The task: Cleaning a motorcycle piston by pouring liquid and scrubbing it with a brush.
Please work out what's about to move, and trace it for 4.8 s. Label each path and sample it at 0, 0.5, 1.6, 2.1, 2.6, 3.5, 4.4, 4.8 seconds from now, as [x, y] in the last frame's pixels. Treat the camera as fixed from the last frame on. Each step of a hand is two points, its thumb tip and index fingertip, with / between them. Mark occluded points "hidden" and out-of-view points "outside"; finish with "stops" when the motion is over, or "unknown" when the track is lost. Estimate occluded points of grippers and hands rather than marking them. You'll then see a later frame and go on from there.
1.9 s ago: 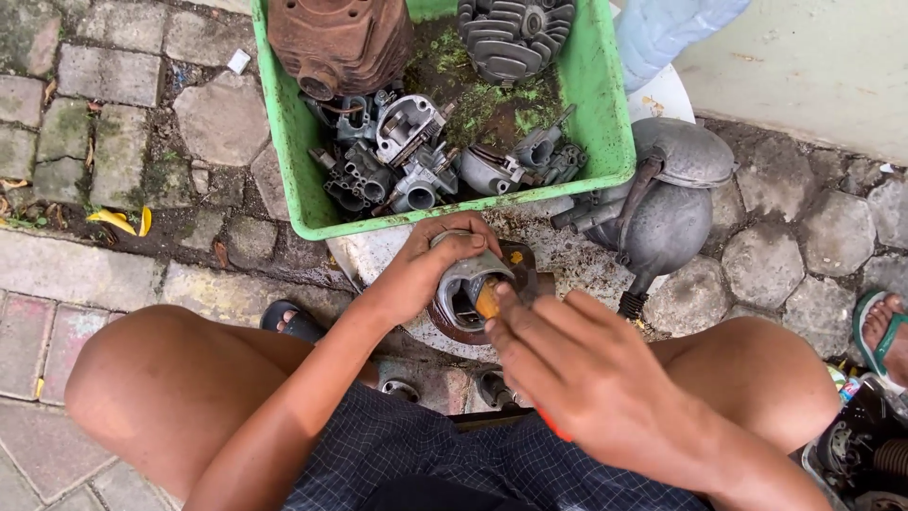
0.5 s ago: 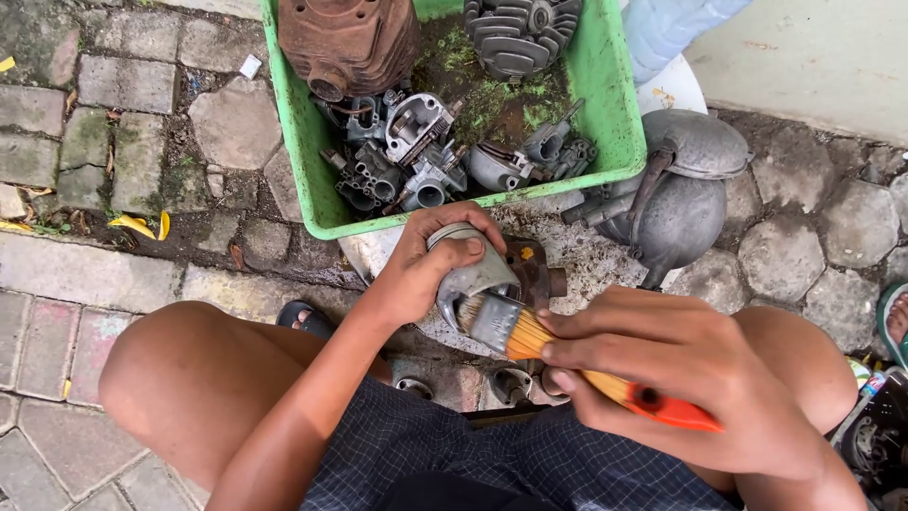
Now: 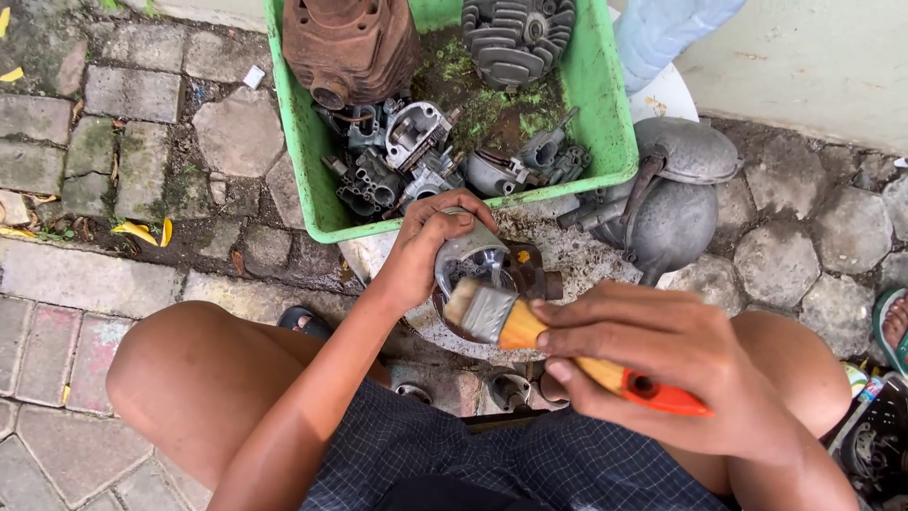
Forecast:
silver metal piston: [472, 258] [469, 252] [468, 244] [466, 229] [461, 226] [458, 210] [455, 224] [449, 225]
wooden paintbrush with orange-red tip: [575, 349] [592, 341] [589, 303] [546, 324] [531, 320] [559, 257] [573, 240] [555, 259]
left hand: [465, 222]/[492, 228] [460, 212]/[484, 218] [447, 205]/[474, 203] [437, 203]/[464, 196] [423, 193]/[454, 188] [415, 176]/[466, 172] [427, 191]/[448, 183] [421, 193]/[441, 186]
right hand: [551, 375]/[540, 356] [565, 350]/[571, 339] [572, 322]/[569, 319] [515, 337]/[517, 330] [505, 332]/[509, 318] [537, 272]/[539, 259] [549, 238]/[558, 245] [532, 269]/[531, 272]

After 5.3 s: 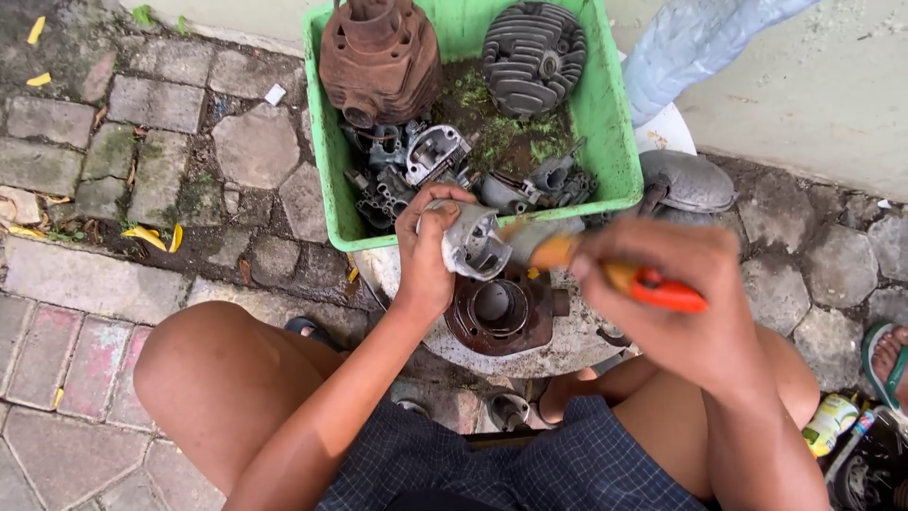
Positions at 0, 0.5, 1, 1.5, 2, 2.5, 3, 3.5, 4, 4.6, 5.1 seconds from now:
silver metal piston: [474, 241] [474, 239] [478, 242] [469, 231] [461, 228] [462, 233] [461, 233] [461, 223] [463, 220] [451, 208] [447, 201]
wooden paintbrush with orange-red tip: [599, 267] [582, 294] [585, 251] [563, 289] [554, 276] [563, 248] [554, 279] [544, 280] [549, 305] [558, 288] [556, 309]
left hand: [450, 213]/[469, 205] [451, 213]/[472, 206] [453, 211]/[469, 206] [484, 228]/[469, 205] [430, 208]/[458, 198] [415, 206]/[454, 201] [430, 207]/[457, 201] [427, 201]/[465, 202] [447, 197]/[451, 190] [428, 177]/[448, 176] [421, 166]/[460, 168]
right hand: [574, 268]/[574, 278] [554, 303]/[559, 307] [562, 254]/[570, 258] [540, 301]/[538, 300] [534, 283]/[535, 290] [542, 251]/[545, 254] [526, 288]/[531, 295] [534, 294]/[526, 288] [532, 329]/[533, 311] [541, 304]/[547, 292] [543, 325]/[542, 313]

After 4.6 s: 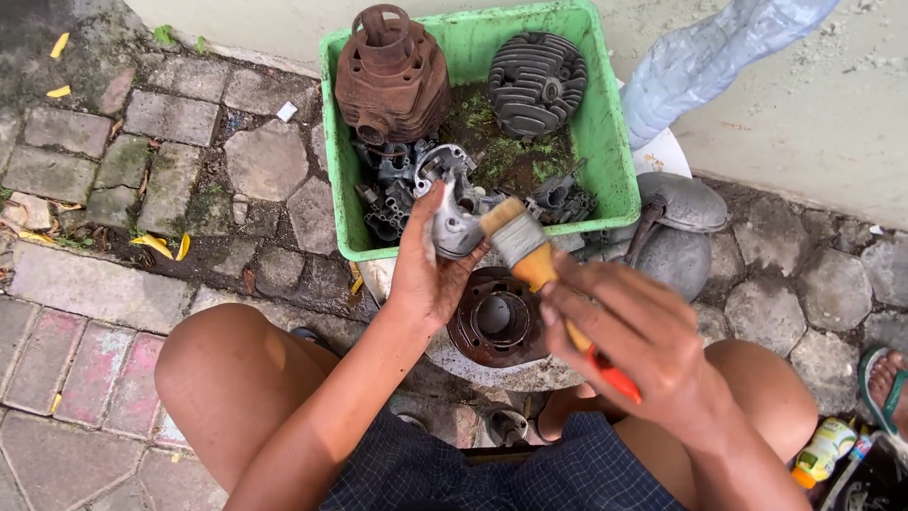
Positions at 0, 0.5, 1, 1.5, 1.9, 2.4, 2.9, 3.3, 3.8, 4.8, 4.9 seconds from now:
silver metal piston: [457, 224] [453, 218] [460, 239] [460, 246] [453, 237] [464, 238] [473, 220] [474, 207] [491, 234] [472, 244] [473, 244]
wooden paintbrush with orange-red tip: [559, 301] [556, 320] [536, 382] [581, 304] [572, 326] [572, 308] [594, 289] [581, 287] [637, 316] [553, 359] [565, 341]
left hand: [437, 194]/[454, 195] [429, 184]/[466, 187] [425, 191]/[489, 237] [416, 215]/[470, 217] [413, 203]/[471, 206] [435, 205]/[484, 198] [460, 207]/[474, 188] [472, 197]/[472, 173] [457, 228]/[462, 205] [444, 238]/[435, 213] [454, 235]/[458, 217]
right hand: [542, 316]/[548, 305] [544, 335]/[544, 324] [517, 402]/[520, 386] [560, 330]/[566, 313] [558, 349]/[551, 336] [553, 339]/[552, 319] [582, 289]/[578, 281] [576, 284]/[562, 270] [623, 330]/[630, 314] [533, 362]/[538, 338] [549, 343]/[548, 312]

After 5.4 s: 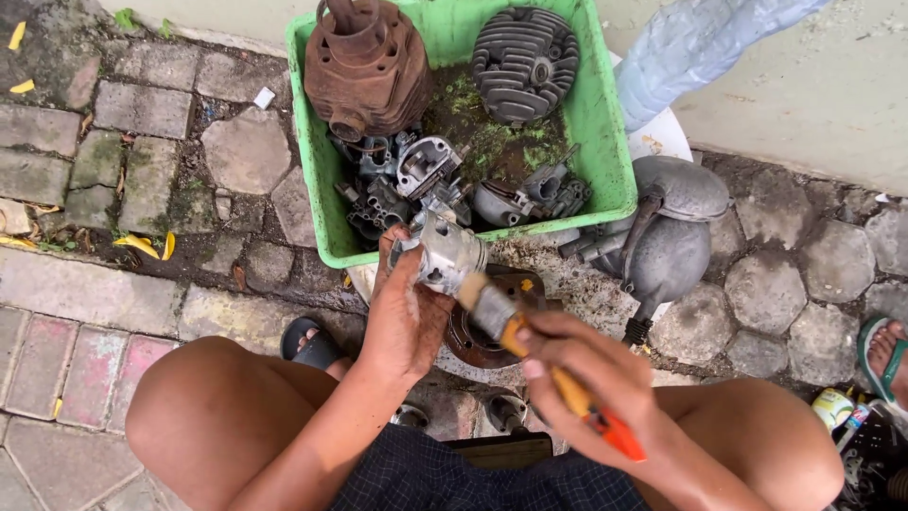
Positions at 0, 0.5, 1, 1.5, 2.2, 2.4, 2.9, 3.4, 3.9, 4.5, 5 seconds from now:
silver metal piston: [447, 255] [448, 254] [453, 252] [456, 247] [494, 265] [492, 276] [480, 277] [475, 268] [484, 302] [463, 302] [448, 284]
wooden paintbrush with orange-red tip: [549, 366] [548, 361] [577, 333] [568, 343] [564, 363] [573, 337] [555, 364] [537, 412] [586, 386] [622, 344] [604, 336]
left hand: [417, 252]/[440, 244] [430, 250]/[416, 227] [428, 237]/[420, 229] [428, 223]/[433, 219] [470, 237]/[476, 232] [467, 232]/[482, 233] [454, 231]/[485, 234] [447, 236]/[481, 236] [479, 264]/[491, 248] [449, 269]/[493, 264] [422, 239]/[452, 242]
right hand: [529, 374]/[528, 357] [522, 364]/[522, 361] [557, 336]/[561, 335] [545, 340]/[548, 342] [542, 357]/[537, 353] [554, 339]/[555, 332] [531, 372]/[531, 340] [516, 415]/[516, 388] [561, 386]/[559, 368] [595, 342]/[586, 335] [582, 328]/[570, 321]

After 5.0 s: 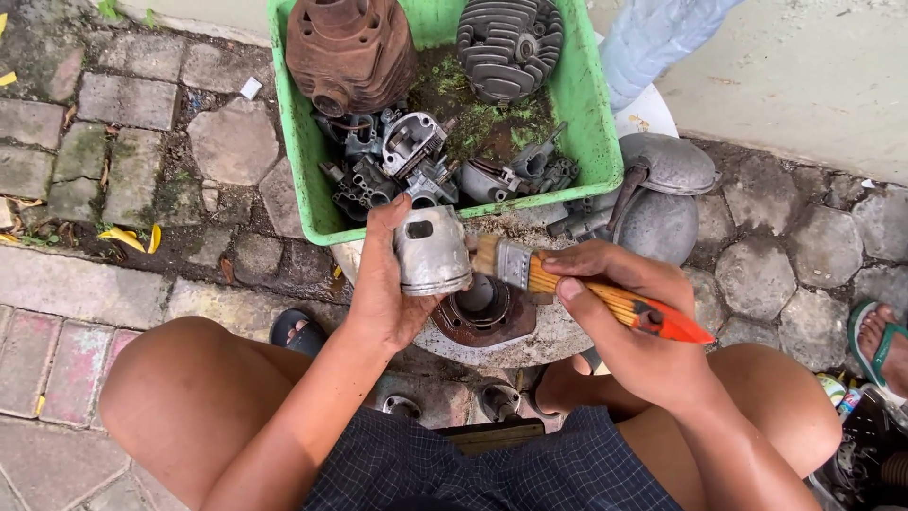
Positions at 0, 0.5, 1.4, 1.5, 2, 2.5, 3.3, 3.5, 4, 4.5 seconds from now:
silver metal piston: [431, 251] [437, 253] [445, 245] [436, 239] [456, 243] [440, 239] [440, 243] [439, 243] [464, 258] [477, 261]
wooden paintbrush with orange-red tip: [587, 291] [595, 279] [573, 308] [548, 343] [577, 309] [569, 293] [596, 280] [580, 298] [600, 295] [622, 298]
left hand: [402, 202]/[435, 209] [390, 193]/[450, 203] [408, 181]/[469, 210] [384, 184]/[470, 220] [438, 201]/[471, 209] [412, 188]/[460, 210] [421, 188]/[462, 218] [420, 187]/[462, 216] [455, 196]/[489, 229] [456, 205]/[478, 203]
right hand: [564, 284]/[553, 278] [581, 267]/[559, 261] [547, 304]/[548, 301] [518, 344]/[512, 330] [552, 305]/[545, 298] [542, 279]/[550, 285] [563, 274]/[566, 277] [549, 296]/[538, 298] [568, 289]/[572, 298] [589, 283]/[582, 283]

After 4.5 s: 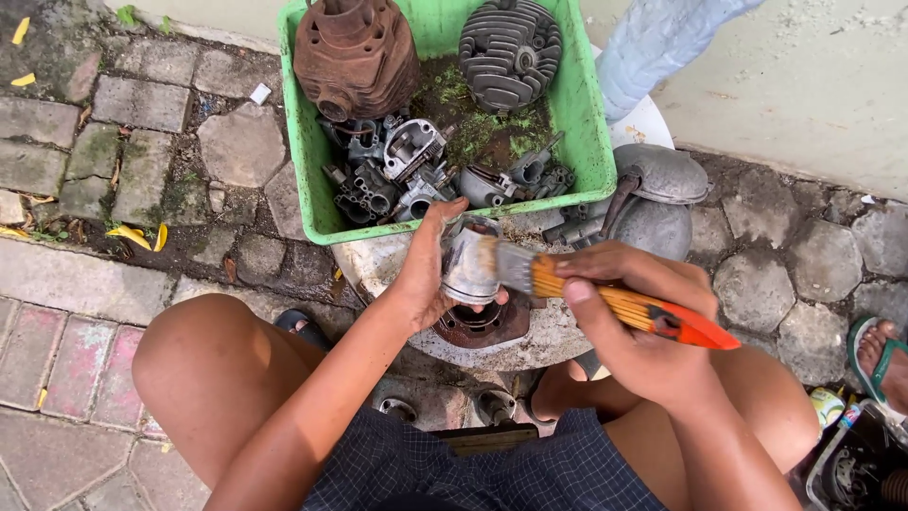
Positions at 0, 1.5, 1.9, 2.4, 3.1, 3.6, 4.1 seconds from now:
silver metal piston: [471, 263] [464, 259] [466, 268] [459, 250] [456, 252] [455, 255] [466, 255]
wooden paintbrush with orange-red tip: [603, 295] [582, 299] [616, 269] [580, 265] [582, 289] [592, 252] [569, 284]
left hand: [450, 207]/[474, 207] [440, 197]/[486, 226] [451, 192]/[489, 232] [433, 197]/[491, 218] [429, 202]/[472, 220] [410, 186]/[506, 217] [439, 199]/[477, 218]
right hand: [571, 280]/[566, 281] [550, 303]/[539, 291] [584, 258]/[584, 260] [554, 256]/[551, 250] [556, 279]/[550, 286] [597, 238]/[591, 245] [543, 284]/[553, 282]

